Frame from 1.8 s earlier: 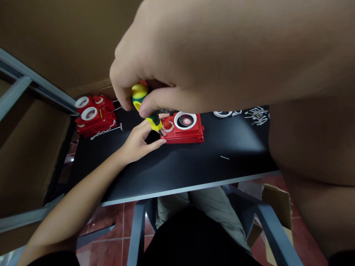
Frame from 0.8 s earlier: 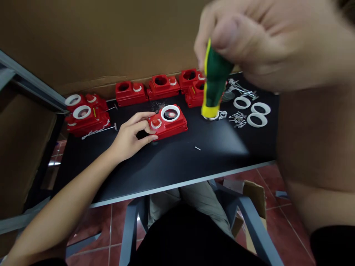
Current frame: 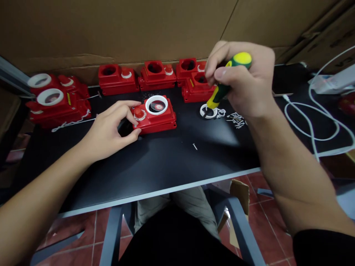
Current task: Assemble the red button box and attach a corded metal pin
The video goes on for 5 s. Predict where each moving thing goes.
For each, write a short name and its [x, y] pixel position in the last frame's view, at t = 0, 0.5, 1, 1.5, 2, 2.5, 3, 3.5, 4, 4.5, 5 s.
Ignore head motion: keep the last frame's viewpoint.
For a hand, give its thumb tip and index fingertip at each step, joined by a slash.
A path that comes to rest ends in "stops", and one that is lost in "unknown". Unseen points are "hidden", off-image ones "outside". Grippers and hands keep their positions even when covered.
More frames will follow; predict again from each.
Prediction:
green and yellow screwdriver: [220, 91] [204, 106] [204, 108] [213, 93] [220, 80] [221, 78] [216, 82] [210, 86] [206, 90] [205, 91] [204, 91]
red button box with white ring: [154, 115] [154, 115] [154, 115] [155, 115] [154, 115] [156, 116] [158, 118] [157, 122] stops
small silver screw: [195, 146] [195, 146] [195, 146] [185, 133] [185, 121] [185, 118] [180, 116] [176, 119] [174, 121] stops
left hand: [140, 129]/[132, 127] [140, 128]/[132, 127] [142, 130]/[133, 126] [143, 131]/[132, 126] [161, 128]/[151, 99] [168, 125]/[161, 104] [170, 127]/[162, 106] [169, 130]/[161, 107] [167, 133]/[161, 109] stops
right hand: [209, 80]/[206, 86] [192, 88]/[202, 98] [192, 95]/[200, 102] [214, 59]/[217, 74] [233, 41]/[231, 59] [234, 38]/[235, 57] [237, 39]/[231, 59] [234, 43]/[225, 63] [223, 53]/[220, 67] [220, 57]/[217, 73] [223, 54]/[215, 74]

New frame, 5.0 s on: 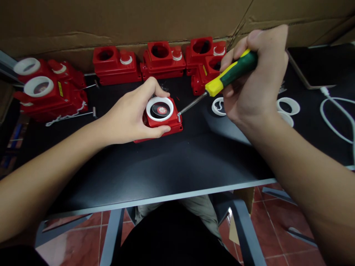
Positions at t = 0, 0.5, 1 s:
right hand: [256, 28]/[240, 58] [260, 27]/[242, 60] [249, 37]/[240, 60]

